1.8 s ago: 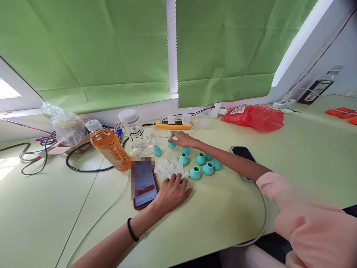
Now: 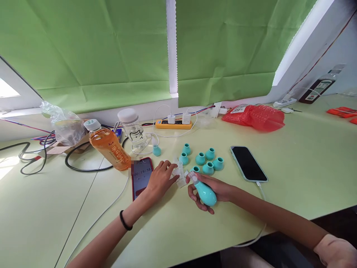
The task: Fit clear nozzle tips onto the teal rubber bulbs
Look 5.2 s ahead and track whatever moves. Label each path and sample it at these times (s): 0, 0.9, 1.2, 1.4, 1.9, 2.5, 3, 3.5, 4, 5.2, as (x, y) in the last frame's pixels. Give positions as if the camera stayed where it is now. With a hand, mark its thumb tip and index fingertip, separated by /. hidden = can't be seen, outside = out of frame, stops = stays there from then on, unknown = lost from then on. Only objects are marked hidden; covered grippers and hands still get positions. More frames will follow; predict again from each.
teal rubber bulb: (206, 194) (201, 197) (200, 198) (200, 198) (201, 200) (202, 196) (201, 198) (207, 186) (198, 194) (198, 147)
left hand: (176, 173)/(176, 166) (186, 183)/(191, 183) (184, 185)/(189, 182) (186, 186)/(188, 184) (187, 190)/(184, 193) (185, 185)/(192, 180) (183, 185)/(190, 183) (177, 173)/(179, 173) (180, 175)/(184, 173) (185, 186)/(186, 179)
right hand: (195, 172)/(189, 184) (193, 178)/(191, 185) (193, 181)/(190, 187) (193, 180)/(191, 187) (194, 186)/(192, 191) (195, 178)/(193, 185) (196, 180)/(193, 187) (206, 173)/(202, 178) (189, 193)/(191, 198) (198, 146)/(197, 144)

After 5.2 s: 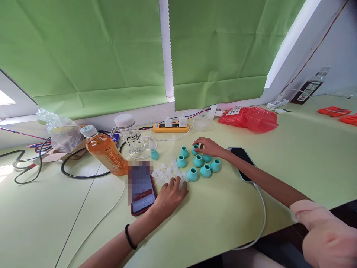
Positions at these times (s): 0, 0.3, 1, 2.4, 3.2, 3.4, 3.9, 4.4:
teal rubber bulb: (155, 155) (155, 155) (175, 160) (204, 180) (203, 183) (206, 179) (206, 181) (211, 197)
clear plastic nozzle connector: (153, 147) (153, 147) (163, 154) (189, 176) (189, 178) (191, 176) (190, 177) (185, 182)
left hand: (184, 189)/(184, 182) (186, 192)/(183, 175) (167, 152)/(168, 146) (185, 164)/(189, 161) (193, 177)/(191, 184) (183, 162)/(185, 166) (177, 159)/(175, 168) (194, 165)/(185, 186)
right hand: (195, 149)/(194, 147) (197, 150)/(195, 146) (201, 188)/(203, 162) (194, 184)/(195, 175) (194, 185)/(194, 179) (195, 181)/(198, 177) (196, 183)/(198, 180) (205, 199)/(203, 197)

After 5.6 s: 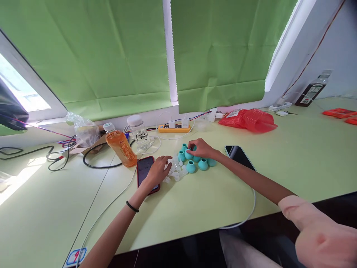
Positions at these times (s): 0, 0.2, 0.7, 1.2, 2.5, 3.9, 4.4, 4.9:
teal rubber bulb: (189, 154) (189, 154) (190, 156) (190, 157) (193, 161) (194, 161) (191, 169) (194, 167)
teal rubber bulb: (191, 167) (191, 167) (191, 167) (191, 167) (191, 167) (202, 183) (202, 188) (201, 183)
left hand: (170, 163)/(172, 159) (171, 174)/(174, 169) (178, 187)/(181, 180) (178, 185)/(181, 176) (187, 188)/(188, 180) (204, 189)/(203, 179) (206, 190)/(200, 189) (204, 185)/(201, 177)
right hand: (188, 152)/(190, 152) (189, 153)/(190, 153) (189, 155)/(189, 152) (189, 158)/(191, 154) (188, 165)/(190, 161) (188, 160)/(191, 158) (187, 167)/(192, 167) (190, 166)/(194, 166)

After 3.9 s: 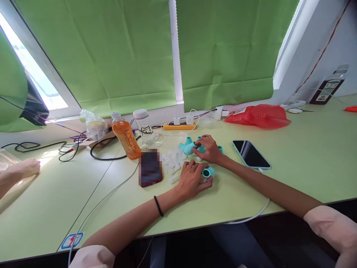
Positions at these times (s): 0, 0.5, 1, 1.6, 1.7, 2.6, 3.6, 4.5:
teal rubber bulb: (200, 151) (196, 159) (200, 158) (198, 161) stops
clear plastic nozzle connector: (190, 174) (190, 174) (190, 174) (190, 174) (190, 174) (193, 177) (193, 189) (198, 183)
left hand: (211, 178)/(209, 169) (213, 179)/(206, 179) (210, 174)/(207, 166) (183, 180)/(187, 177) (193, 195)/(196, 193) (172, 180)/(175, 177) (166, 169)/(170, 163) (192, 165)/(192, 165)
right hand: (193, 149)/(196, 148) (192, 157)/(197, 158) (195, 156)/(199, 157) (207, 147)/(205, 149) (201, 168)/(197, 169) (195, 181)/(194, 185) (196, 195)/(196, 196) (202, 190)/(202, 191)

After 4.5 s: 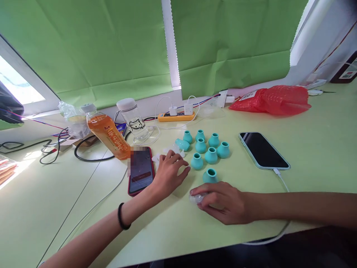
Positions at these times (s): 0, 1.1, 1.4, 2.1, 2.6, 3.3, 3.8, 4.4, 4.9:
left hand: (189, 168)/(189, 168) (193, 194)/(202, 187) (194, 201)/(204, 186) (194, 201)/(203, 183) (193, 201)/(202, 185) (193, 201)/(200, 191) (197, 204)/(203, 188) (197, 205)/(203, 190) (198, 206)/(204, 191)
right hand: (203, 206)/(202, 209) (199, 207)/(199, 188) (200, 206)/(200, 188) (201, 205)/(199, 191) (200, 204)/(200, 188) (202, 204)/(202, 190) stops

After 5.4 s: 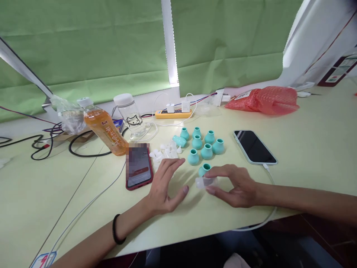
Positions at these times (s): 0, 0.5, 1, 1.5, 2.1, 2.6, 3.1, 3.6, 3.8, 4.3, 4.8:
teal rubber bulb: (193, 157) (194, 155) (183, 154) (176, 187) (178, 190) (179, 195) (181, 203) (179, 199) (174, 192) (170, 191) (170, 193)
clear plastic nozzle connector: (205, 182) (210, 151) (212, 178) (200, 187) (197, 189) (197, 190) (201, 197) (193, 192) (187, 184) (184, 182) (184, 184)
translucent white nozzle tip: hidden hidden hidden hidden hidden hidden hidden hidden (166, 158) (191, 176) (190, 178)
left hand: (186, 185)/(188, 161) (195, 157)/(193, 151) (185, 158)/(184, 152) (187, 186)/(189, 181) (194, 199)/(190, 187) (192, 198)/(189, 187) (197, 209)/(196, 196) (189, 199)/(192, 190) (186, 191)/(185, 183) (187, 189)/(185, 184) (186, 189)/(184, 186)
right hand: (207, 186)/(206, 178) (209, 158)/(211, 146) (215, 189)/(217, 179) (203, 192)/(199, 181) (202, 196)/(195, 188) (200, 199)/(192, 188) (203, 204)/(193, 184) (174, 165)/(167, 166) (175, 159)/(174, 162) (196, 180)/(198, 175) (195, 182)/(194, 179)

